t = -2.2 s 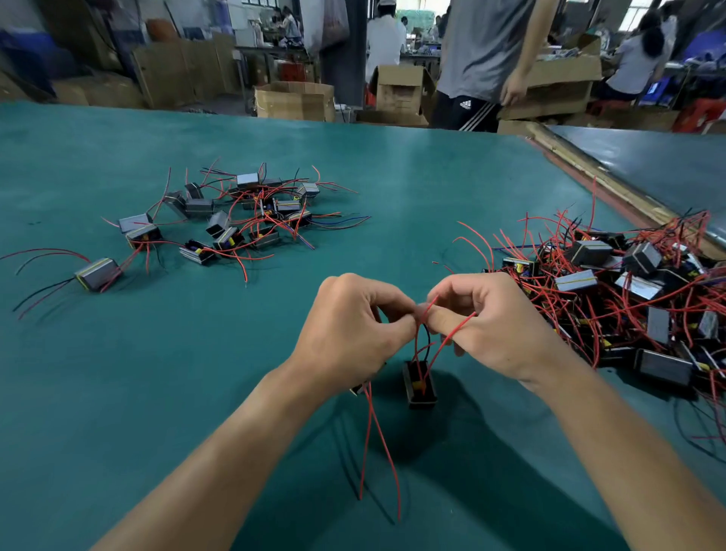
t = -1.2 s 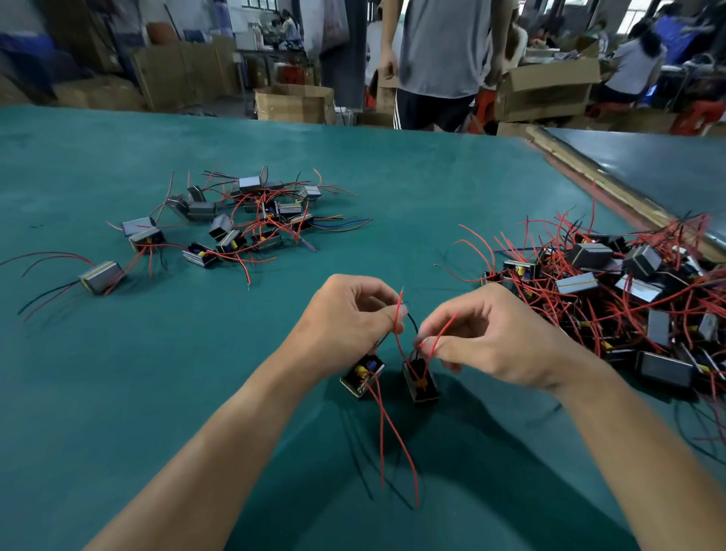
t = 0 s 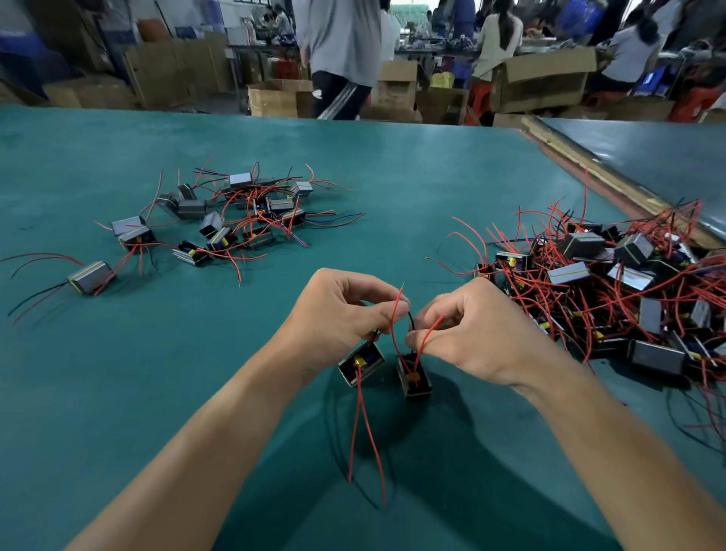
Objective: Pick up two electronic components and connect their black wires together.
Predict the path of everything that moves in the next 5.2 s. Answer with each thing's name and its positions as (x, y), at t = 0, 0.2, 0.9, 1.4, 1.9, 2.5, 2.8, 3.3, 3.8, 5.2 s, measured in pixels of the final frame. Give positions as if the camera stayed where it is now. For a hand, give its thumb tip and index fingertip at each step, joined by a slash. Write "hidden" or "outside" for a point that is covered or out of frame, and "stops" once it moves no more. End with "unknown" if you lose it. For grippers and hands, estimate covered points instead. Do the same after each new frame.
black box component with red and black wires: (361, 364) (365, 367) (365, 377) (370, 380) (376, 387) (376, 388) (376, 388) (373, 388) stops
left hand: (408, 309)/(408, 311) (411, 313)/(413, 314) (395, 299)/(402, 316) (400, 318)/(391, 309) (404, 326)/(399, 315) (405, 329)/(406, 322) (410, 325)/(406, 320) (410, 332)/(414, 326) (408, 336)/(415, 333) (405, 327)/(412, 333)
right hand: (402, 339)/(409, 347) (389, 335)/(412, 359) (395, 332)/(395, 310) (405, 319)/(404, 335) (410, 345)/(408, 337) (404, 339)/(412, 333) (412, 314)/(418, 325) (408, 311)/(403, 306) (405, 320)/(399, 306) (410, 308)/(402, 304)

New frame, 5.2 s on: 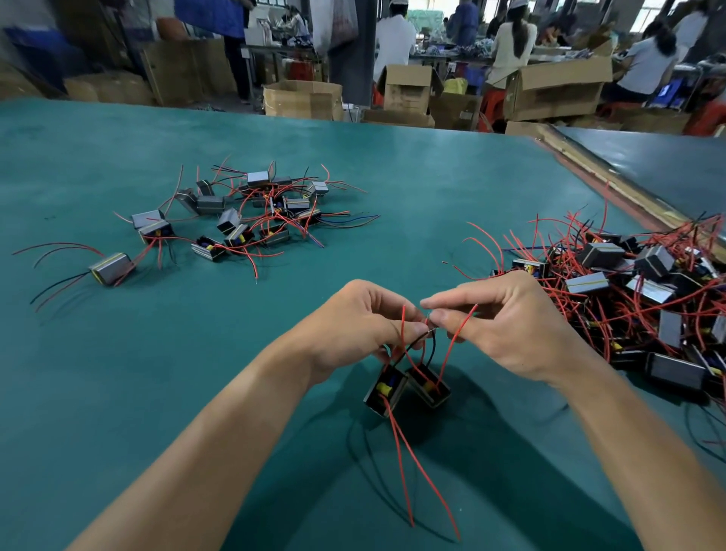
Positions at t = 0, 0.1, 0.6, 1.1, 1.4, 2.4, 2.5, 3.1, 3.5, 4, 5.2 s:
black box component with red and black wires: (386, 390) (386, 389) (384, 383) (380, 377) (376, 379) (380, 394) (379, 390) (380, 381) (378, 384) (375, 374) (378, 375)
black box component with red and black wires: (428, 385) (428, 386) (427, 386) (419, 385) (419, 388) (426, 406) (426, 404) (423, 405) (422, 397) (420, 390) (434, 349)
left hand: (422, 330)/(429, 337) (423, 330)/(431, 336) (431, 318)/(433, 323) (427, 311)/(431, 323) (428, 314)/(431, 325) (430, 340)/(431, 347) (437, 335)/(433, 344) (431, 323)/(434, 335) (428, 327)/(431, 335) (425, 315)/(426, 327) (404, 293)/(405, 297)
right hand: (428, 312)/(421, 307) (429, 313)/(425, 313) (432, 309)/(440, 322) (431, 306)/(423, 309) (430, 309)/(437, 328) (433, 332)/(430, 327) (432, 323)/(432, 326) (430, 311)/(431, 319) (435, 323)/(437, 329) (431, 312)/(442, 337) (384, 360)/(396, 361)

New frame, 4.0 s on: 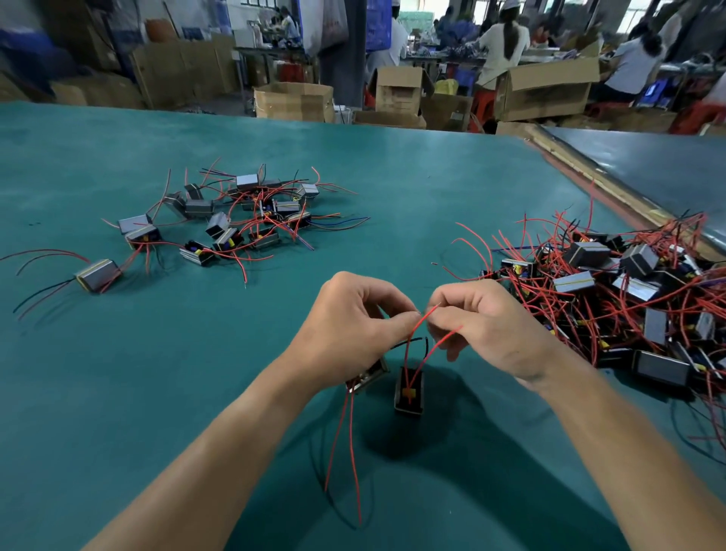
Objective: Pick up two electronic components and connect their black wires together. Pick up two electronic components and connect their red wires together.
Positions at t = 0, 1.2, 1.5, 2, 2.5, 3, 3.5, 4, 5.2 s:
black box component with red and black wires: (365, 376) (368, 376) (377, 375) (405, 368) (412, 354) (540, 251) hidden hidden hidden
black box component with red and black wires: (410, 391) (424, 350) (425, 354) (434, 346) (442, 342) hidden hidden hidden hidden
black box component with yellow and blue parts: (196, 252) (196, 252) (196, 252) (196, 252) (196, 252) (196, 252) (196, 252) (196, 252) (368, 345)
black box component with yellow and blue parts: (228, 239) (228, 239) (228, 239) (228, 239) (228, 239) (228, 239) hidden hidden (424, 332)
left hand: (414, 316)/(415, 328) (393, 294)/(393, 298) (396, 295)/(394, 296) (380, 293)/(379, 290) (379, 288)/(371, 286) (256, 256)/(235, 245) (233, 235)/(235, 242) (231, 228)/(250, 244) (376, 311)/(346, 320)
right hand: (420, 313)/(431, 337) (374, 362)/(386, 362) (379, 368)/(383, 362) (396, 348)/(397, 352) (402, 333)/(403, 336) (564, 238)/(605, 239) (499, 259)/(522, 213) (503, 263)/(516, 220) (429, 315)/(430, 322)

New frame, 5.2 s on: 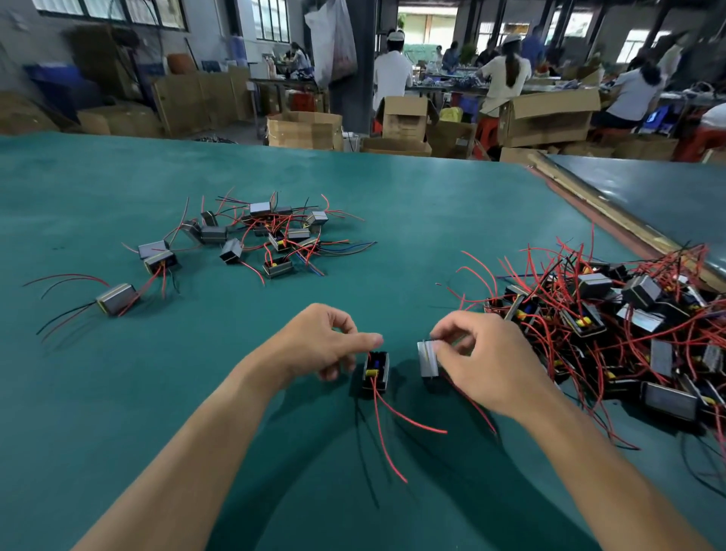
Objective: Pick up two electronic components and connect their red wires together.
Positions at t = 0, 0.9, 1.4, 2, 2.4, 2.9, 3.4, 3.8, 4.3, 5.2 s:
black box component with yellow and blue parts: (375, 371) (351, 369) (358, 374) (354, 367) (352, 362) (352, 363) (351, 368) (351, 370) (350, 369) (341, 363)
black box component with yellow and blue parts: (430, 359) (439, 386) stops
left hand: (383, 338)/(354, 346) (379, 330)/(377, 331) (393, 350)/(375, 336) (368, 330)/(367, 324) (376, 323)/(367, 325) (366, 320)/(380, 296) (369, 321)/(374, 306) (374, 322)/(377, 306) (374, 323)/(378, 301) (369, 310)/(365, 317)
right hand: (435, 343)/(436, 350) (429, 356)/(439, 278) (443, 326)/(469, 268) (457, 322)/(457, 302) (469, 311)/(460, 315) (452, 329)/(444, 335) (442, 339)/(437, 345) (433, 339)/(433, 316) (445, 329)/(440, 289) (467, 307)/(471, 310)

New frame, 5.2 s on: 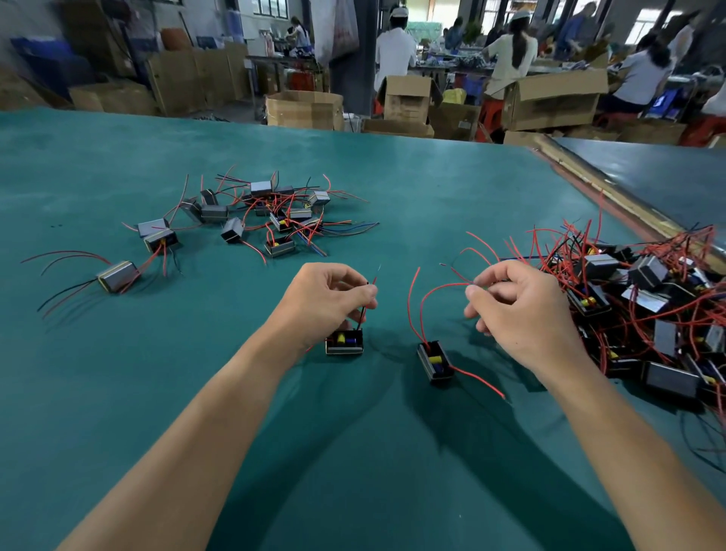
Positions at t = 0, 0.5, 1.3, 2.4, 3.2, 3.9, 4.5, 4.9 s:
black box component with yellow and blue parts: (344, 342) (344, 342) (354, 350) (364, 351) (365, 348) (364, 350) stops
black box component with yellow and blue parts: (434, 361) (428, 358) (433, 331) (420, 337) (426, 343) (419, 339) stops
left hand: (372, 290)/(368, 296) (360, 300)/(356, 307) (364, 312)/(362, 318) (372, 311)/(379, 315) (376, 318)/(371, 303) (375, 318)/(350, 273) (376, 317)/(375, 281) (382, 305)/(395, 285)
right hand: (471, 287)/(475, 290) (438, 368)/(434, 370) (449, 308)/(444, 310) (434, 324)/(429, 326) (430, 320)/(437, 345) (416, 318)/(412, 293) (418, 310)/(412, 287) (420, 314)/(414, 280)

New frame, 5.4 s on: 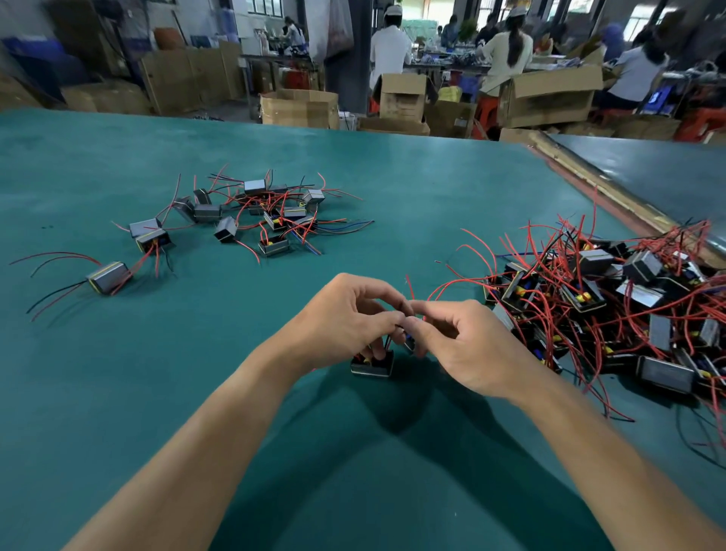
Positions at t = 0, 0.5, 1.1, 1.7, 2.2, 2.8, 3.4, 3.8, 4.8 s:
black box component with yellow and blue parts: (372, 364) (371, 366) (366, 353) (368, 360) (379, 371) (386, 373) (379, 369) stops
left hand: (398, 317)/(410, 321) (400, 321)/(413, 325) (392, 292)/(400, 299) (404, 309)/(408, 314) (417, 336)/(414, 332) (425, 336)/(418, 348) (416, 328)/(417, 336) (417, 331)/(424, 338) (418, 334)/(419, 340)
right hand: (403, 312)/(389, 312) (406, 322)/(409, 286) (406, 333)/(404, 344) (416, 307)/(417, 330) (414, 310)/(428, 333) (424, 318)/(436, 338) (419, 320)/(422, 331) (427, 327)/(430, 339) (416, 323)/(422, 334)

